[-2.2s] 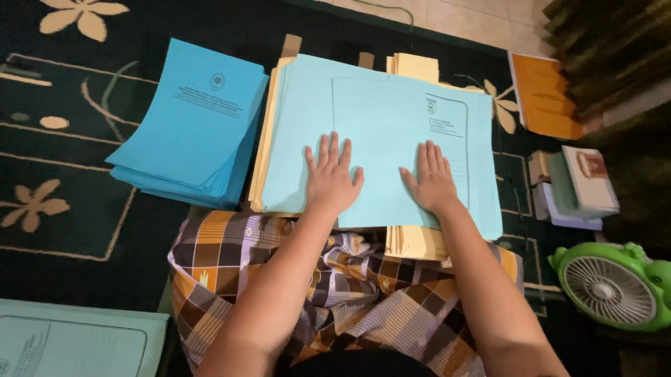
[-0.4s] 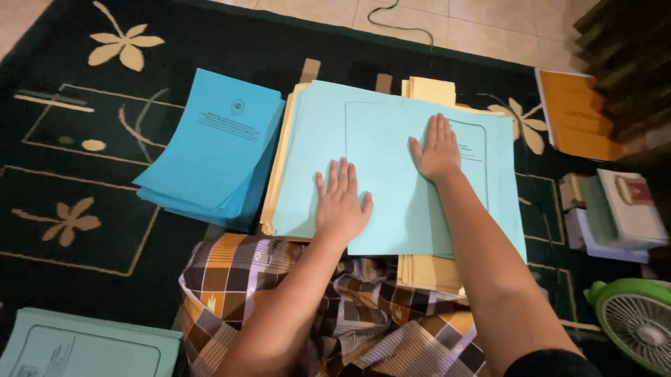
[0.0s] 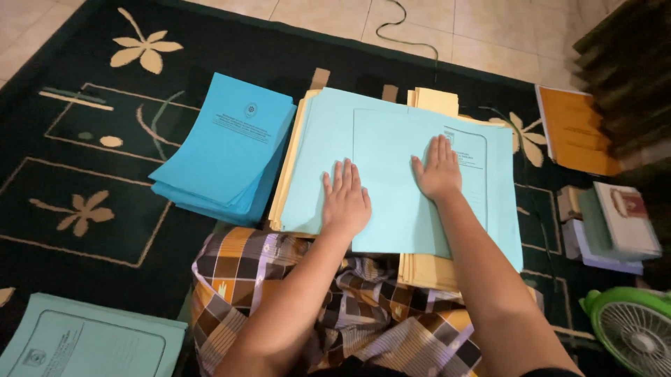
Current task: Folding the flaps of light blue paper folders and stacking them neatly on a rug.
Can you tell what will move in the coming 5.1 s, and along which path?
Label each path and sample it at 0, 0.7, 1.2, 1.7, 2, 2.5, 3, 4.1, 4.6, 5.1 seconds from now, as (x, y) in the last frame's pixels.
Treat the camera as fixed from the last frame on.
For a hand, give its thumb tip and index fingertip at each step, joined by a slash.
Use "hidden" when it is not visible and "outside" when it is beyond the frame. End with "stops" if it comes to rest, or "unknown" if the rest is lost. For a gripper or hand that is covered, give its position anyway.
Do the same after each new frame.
left hand: (364, 190)/(354, 168) (349, 252)/(357, 234) (355, 248)/(355, 232) (352, 246)/(354, 233) (362, 248)/(354, 229) (357, 251)/(356, 234) (385, 200)/(368, 185) (381, 192)/(371, 167) (377, 191)/(362, 164) (372, 188)/(359, 162)
right hand: (412, 156)/(435, 141) (351, 184)/(356, 160) (339, 144)/(347, 123) (341, 161)/(349, 140) (336, 139)/(346, 119) (379, 136)/(398, 121) (426, 195)/(443, 178) (415, 181)/(430, 164) (408, 142)/(435, 128) (383, 128)/(388, 109)

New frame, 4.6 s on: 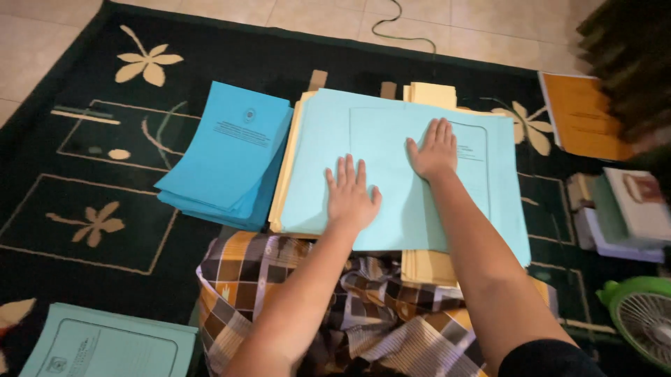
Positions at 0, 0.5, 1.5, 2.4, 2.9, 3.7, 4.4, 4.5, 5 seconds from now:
light blue printed folder: (395, 178) (393, 178) (403, 191) (355, 269) (84, 312) outside stops
left hand: (376, 189)/(360, 163) (371, 186)/(357, 162) (370, 262)/(381, 250) (288, 310)/(315, 295) outside/(23, 375) outside outside stops
right hand: (407, 139)/(434, 123) (381, 126)/(385, 107) (451, 299)/(472, 263) (429, 310)/(437, 278) (174, 340)/(162, 278) (169, 341)/(162, 330) (171, 342)/(160, 324) (168, 345)/(157, 327) (174, 350)/(174, 319)

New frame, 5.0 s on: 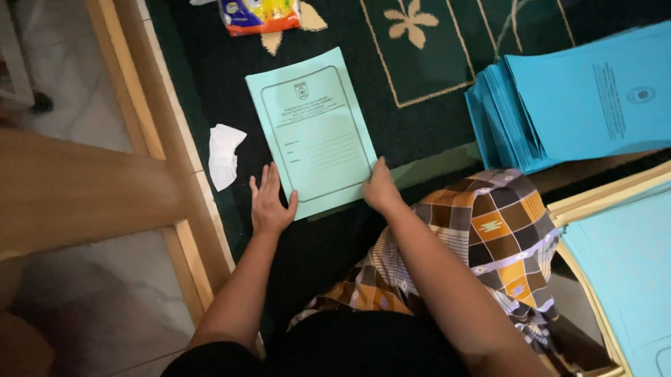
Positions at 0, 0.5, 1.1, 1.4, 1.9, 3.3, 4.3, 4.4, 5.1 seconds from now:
light blue printed folder: (312, 133) (317, 135) (378, 159) stops
left hand: (295, 190)/(275, 164) (294, 194)/(275, 166) (485, 199)/(505, 183) outside outside outside outside outside outside
right hand: (366, 181)/(382, 160) (379, 174)/(391, 151) outside outside outside outside outside outside outside

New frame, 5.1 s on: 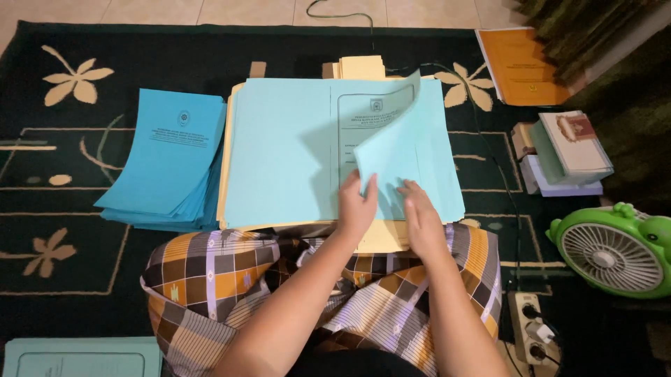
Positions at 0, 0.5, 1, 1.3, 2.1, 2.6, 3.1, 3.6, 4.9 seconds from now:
light blue printed folder: (380, 141) (333, 144) (341, 145) (339, 146) (332, 150) (336, 147) (330, 148) (328, 152) (339, 143)
left hand: (379, 173)/(377, 184) (182, 180)/(125, 186) (355, 172)/(346, 150) (354, 172)/(346, 150) (350, 173)/(344, 152) (349, 172)/(344, 151) (348, 170)/(341, 152) (348, 167)/(341, 155) (323, 165)/(313, 150)
right hand: (408, 198)/(397, 190) (399, 204)/(403, 184) (419, 206)/(442, 181) (429, 208)/(446, 188) (422, 180)/(442, 172) (426, 164)/(437, 162) (424, 187)/(446, 187) (426, 182)/(444, 185) (316, 245)/(320, 200)

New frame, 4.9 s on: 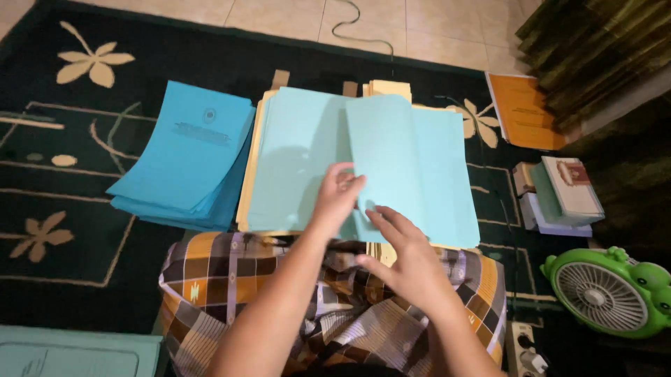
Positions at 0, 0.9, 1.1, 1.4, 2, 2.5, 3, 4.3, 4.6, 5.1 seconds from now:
light blue printed folder: (384, 162) (367, 172) (366, 174) (364, 176) (364, 178) (368, 175) (367, 178) (129, 262) outside outside
left hand: (362, 181)/(351, 166) (355, 193)/(349, 171) (355, 192)/(348, 171) (353, 194)/(345, 171) (357, 196)/(346, 170) (349, 132)/(334, 114) (372, 215)/(362, 178) outside/(72, 371) outside outside
right hand: (361, 258)/(366, 215) (382, 179)/(398, 161) (383, 165)/(398, 149) (382, 181)/(398, 165) (382, 139)/(400, 125) (378, 180)/(396, 161) (375, 149)/(393, 132) (207, 294)/(197, 270) (68, 350)/(58, 346) (104, 355)/(105, 344)

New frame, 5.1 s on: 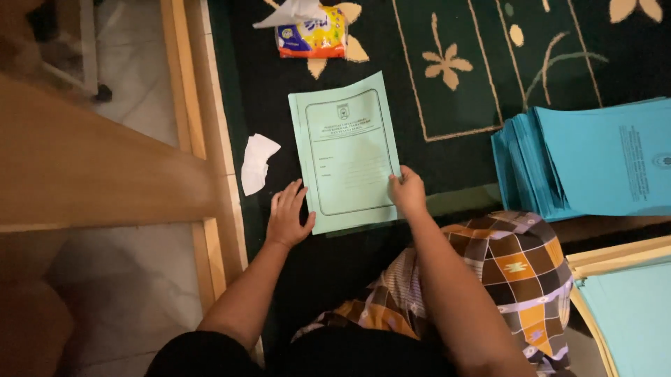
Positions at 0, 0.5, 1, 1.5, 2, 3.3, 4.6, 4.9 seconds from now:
light blue unfolded folder: (634, 319) (634, 319) (634, 319) (634, 319) (634, 319) (595, 303) (579, 298) (581, 301)
left hand: (314, 211)/(307, 187) (317, 213)/(306, 184) (328, 225)/(315, 185) (328, 224)/(313, 185) (321, 223)/(314, 195) outside outside outside
right hand: (391, 176)/(393, 169) (386, 182)/(392, 158) (374, 229)/(392, 172) (390, 222)/(391, 172) (378, 221)/(408, 171) outside outside outside

